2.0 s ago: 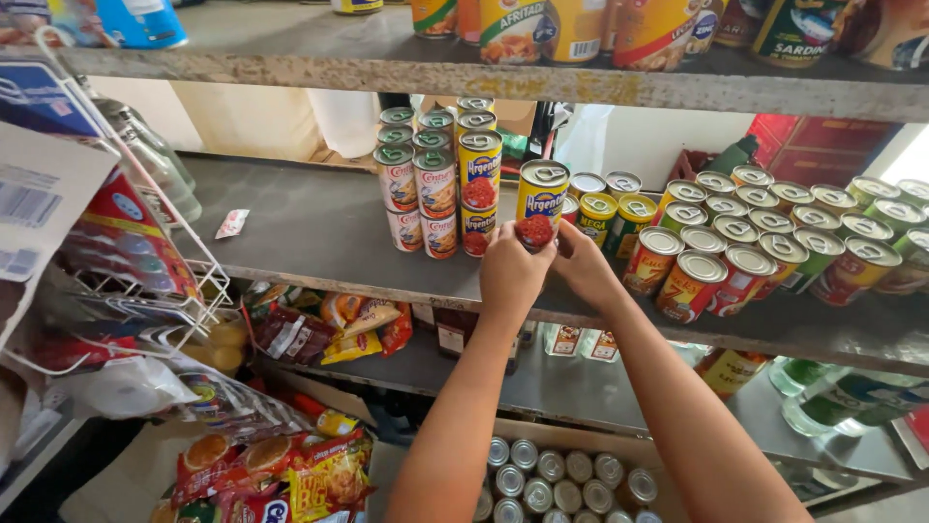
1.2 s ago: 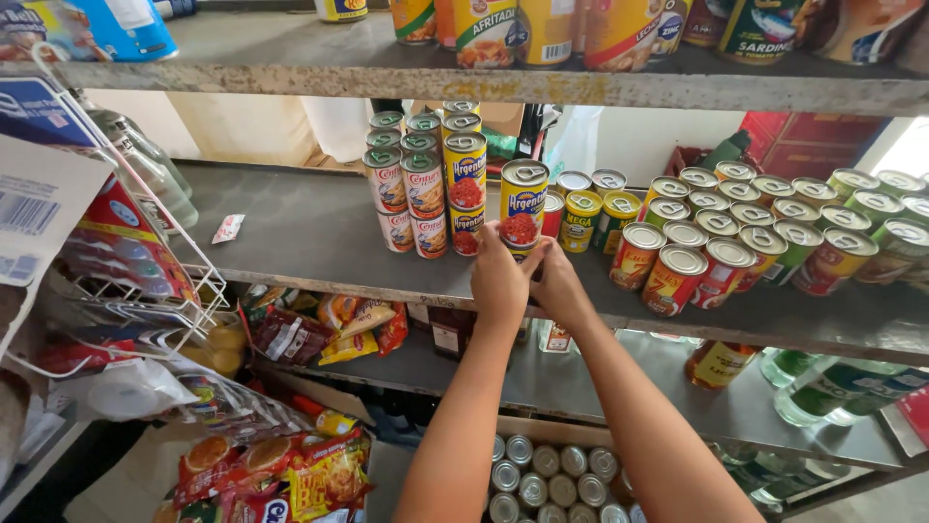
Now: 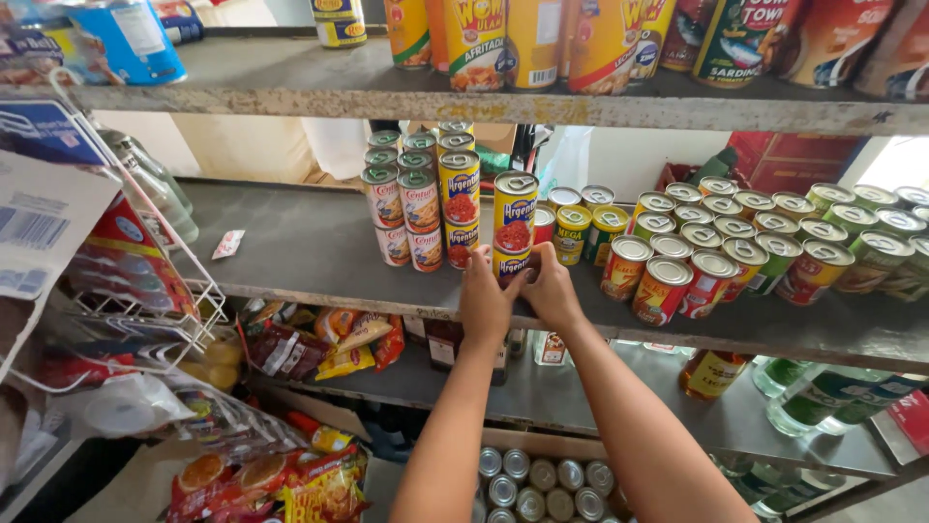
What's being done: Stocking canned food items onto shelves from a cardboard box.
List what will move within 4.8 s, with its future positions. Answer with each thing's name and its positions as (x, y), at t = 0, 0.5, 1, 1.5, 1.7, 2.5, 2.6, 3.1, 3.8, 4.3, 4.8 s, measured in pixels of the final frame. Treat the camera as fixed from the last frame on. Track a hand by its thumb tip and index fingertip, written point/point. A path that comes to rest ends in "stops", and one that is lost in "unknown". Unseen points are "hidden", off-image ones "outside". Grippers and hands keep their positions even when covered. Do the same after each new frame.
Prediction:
yellow Argentina corned beef can: (514, 212) (508, 194) (505, 186) (504, 186) (504, 186) (504, 186) (504, 186) (504, 185) (499, 182) (493, 174) (526, 226)
yellow Argentina corned beef can: (511, 266) (505, 243) (501, 235) (497, 236) (497, 238) (493, 237) (490, 235) (491, 236) (494, 231) stops
red and yellow sardine can: (543, 225) (543, 225) (543, 225) (519, 219) (519, 230) (517, 245) stops
left hand: (527, 273)/(485, 248) (507, 254)/(481, 241) (497, 254)/(486, 242) (494, 257)/(485, 244) (497, 257)/(485, 244) (501, 262)/(484, 239) (500, 260)/(483, 237) (499, 256)/(484, 238) (497, 259)/(483, 239) (495, 261)/(479, 238) (501, 262)/(471, 228)
right hand: (515, 275)/(530, 254) (508, 249)/(521, 237) (498, 243)/(518, 231) (535, 218)/(541, 183) (538, 230)/(531, 210) (520, 239)/(529, 188) (499, 235)/(511, 192) (500, 222)/(500, 206) (490, 232)/(500, 203) (488, 224)/(493, 197) (497, 233)/(496, 213)

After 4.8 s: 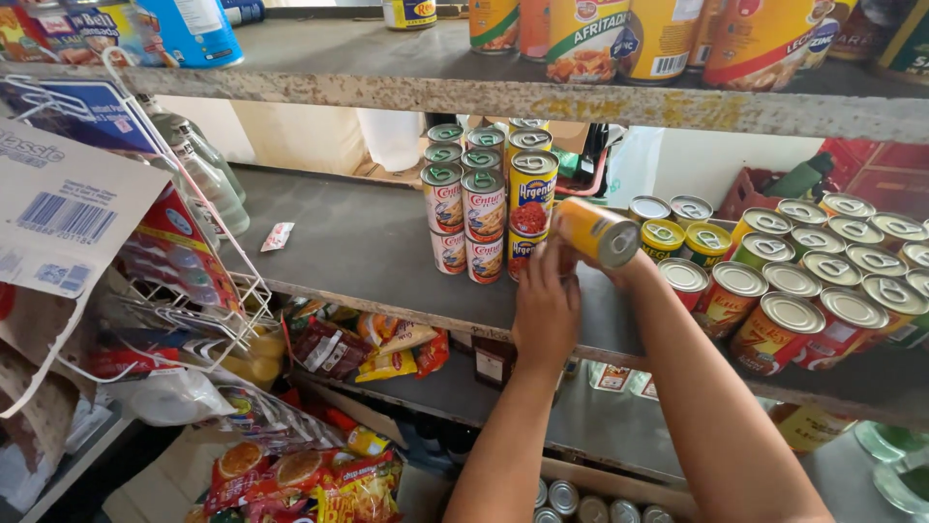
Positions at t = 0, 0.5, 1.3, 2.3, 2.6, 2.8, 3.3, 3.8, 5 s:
yellow Argentina corned beef can: (597, 234) (590, 276) (574, 182) (575, 181) (569, 168) (568, 162) (569, 147) (563, 164) (563, 164)
yellow Argentina corned beef can: (564, 233) (566, 229) (563, 244) (563, 240) (559, 235) (561, 224) (563, 203) stops
left hand: (574, 278)/(542, 237) (598, 306)/(564, 246) (592, 292)/(555, 247) (588, 291)/(561, 251) (587, 289)/(557, 247) (589, 282)/(561, 241) (587, 281)/(559, 249) (585, 281)/(558, 246) outside
right hand: (563, 240)/(563, 218) (593, 287)/(589, 245) (567, 185)/(586, 146) (557, 227)/(561, 202) (557, 210)/(558, 190) (558, 204)/(559, 181) (554, 179)/(558, 163) (550, 187)/(567, 164) outside

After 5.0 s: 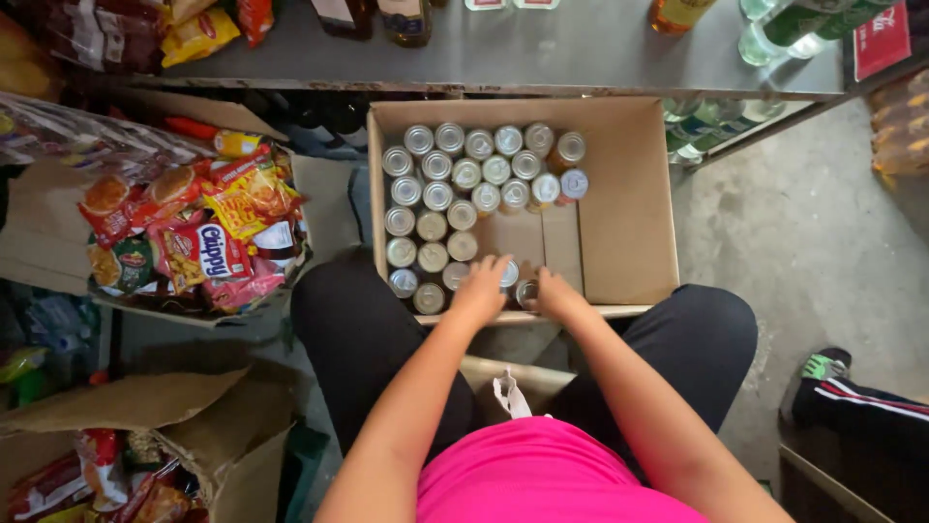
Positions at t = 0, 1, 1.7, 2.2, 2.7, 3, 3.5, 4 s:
red Uni-Pak can: (528, 293) (668, 211) (561, 246) outside outside outside stops
orange-yellow Argentina tocino can: (504, 275) (543, 234) (496, 251) (494, 253) (482, 251) (482, 247) (479, 261) (463, 245)
yellow Argentina corned beef can: (546, 190) (546, 190) (546, 190) (546, 190) (546, 190) (546, 190) (541, 177) (590, 191)
left hand: (501, 297)/(510, 256) (515, 211)/(516, 145) (506, 255)/(493, 202) (505, 255)/(486, 207) (490, 253)/(474, 209) (489, 253)/(472, 210) (488, 257)/(475, 222) (436, 212)/(447, 197)
right hand: (524, 302)/(540, 271) (711, 238)/(676, 199) (568, 243)/(571, 226) outside outside (703, 50)/(744, 2) (532, 192)/(553, 159) (616, 196)/(622, 168)

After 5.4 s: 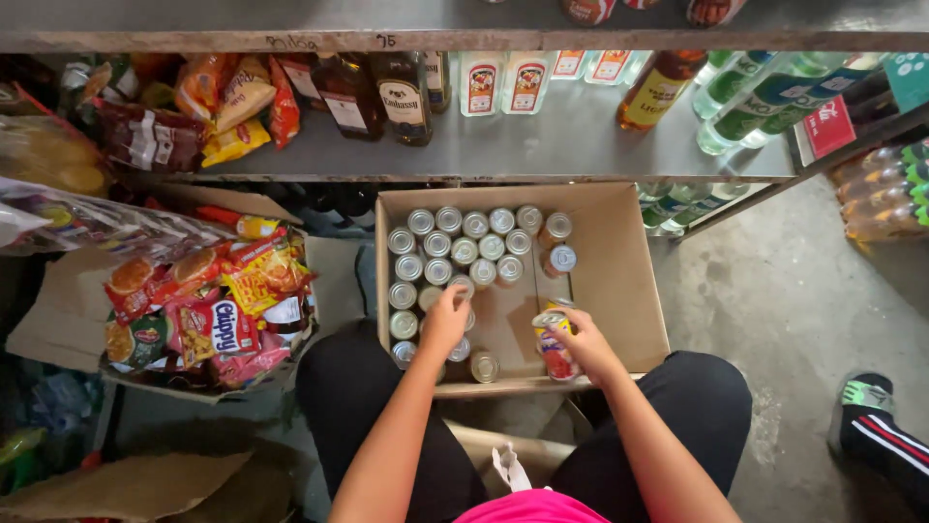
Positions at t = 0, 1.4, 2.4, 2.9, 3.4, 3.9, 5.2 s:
yellow Argentina corned beef can: (555, 346) (541, 327) (538, 335) (540, 333) (545, 333) (548, 305) hidden
orange-yellow Argentina tocino can: hidden hidden hidden hidden (473, 288) (488, 268) (467, 308)
left hand: (468, 301)/(464, 288) (508, 274)/(529, 252) (489, 324)/(471, 279) (486, 294)/(480, 258) (467, 282)/(430, 241) (454, 255)/(439, 222) (449, 283)/(471, 277)
right hand: (550, 329)/(548, 311) (539, 349)/(543, 310) (537, 348)/(544, 314) (537, 347)/(544, 313) (540, 339)/(554, 313) (576, 298)/(566, 296) (510, 304)/(529, 284)

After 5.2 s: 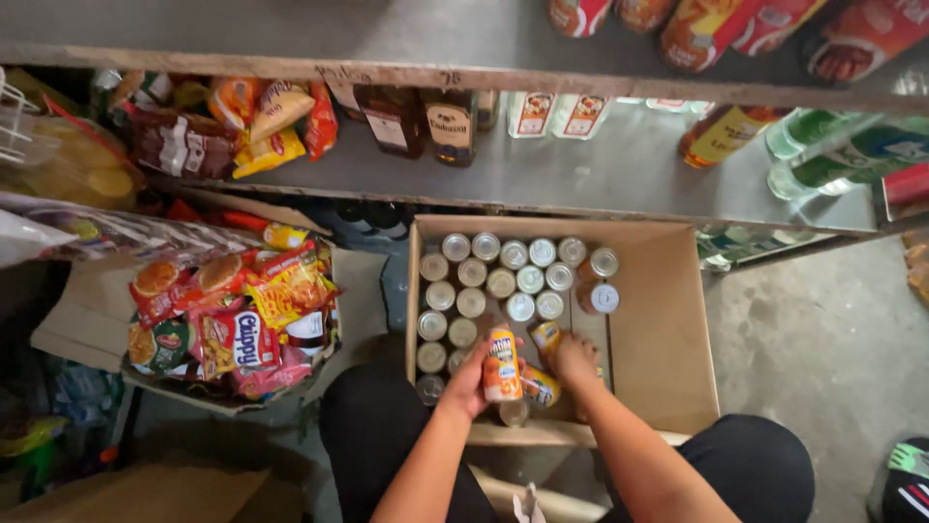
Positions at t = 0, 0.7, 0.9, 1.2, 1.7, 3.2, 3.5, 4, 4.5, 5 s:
orange-yellow Argentina tocino can: (550, 343) (643, 340) (790, 374) (853, 500) outside outside (818, 505) (815, 496) outside (831, 419)
orange-yellow Argentina tocino can: (502, 365) (547, 373) (596, 408) outside outside outside outside outside outside (681, 515)
left hand: (486, 337)/(509, 330) (552, 338)/(556, 321) (627, 389)/(609, 342) outside/(694, 437) outside/(719, 463) outside/(726, 445) outside/(723, 439) (677, 522)/(718, 417) outside/(713, 378) outside/(732, 384)
right hand: (542, 351)/(563, 332) (652, 362)/(629, 311) (819, 415)/(748, 291) outside/(817, 342) outside/(841, 357) outside/(770, 301) outside/(763, 293) outside/(759, 291) outside/(796, 315) outside/(730, 356)

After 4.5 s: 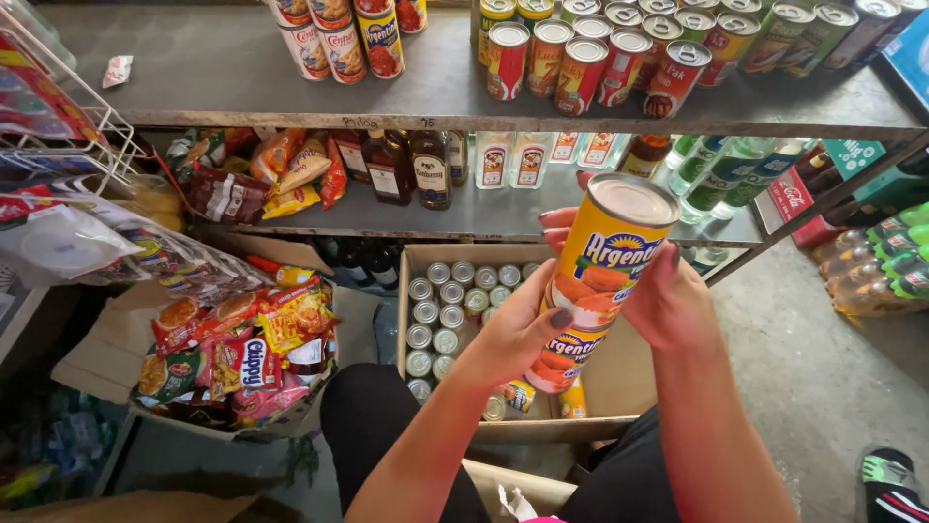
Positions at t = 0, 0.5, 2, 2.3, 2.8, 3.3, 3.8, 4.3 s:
orange-yellow Argentina tocino can: (610, 250) (604, 227) (598, 203) (597, 211) (596, 206) (586, 213) (586, 241) (587, 271)
orange-yellow Argentina tocino can: (565, 349) (562, 326) (552, 306) (549, 313) (546, 311) (541, 313) (540, 329) (537, 351)
left hand: (567, 310)/(584, 263) (564, 297)/(582, 248) (519, 254)/(547, 198) (521, 249)/(549, 204) (513, 252)/(545, 199) (511, 253)/(542, 204) (518, 269)/(545, 221) (520, 297)/(550, 250)
right hand: (674, 247)/(586, 184) (610, 318)/(590, 245) (578, 294)/(572, 240) (587, 300)/(571, 246) (579, 306)/(569, 239) (571, 312)/(564, 238) (574, 321)/(560, 260) (560, 349)/(557, 291)

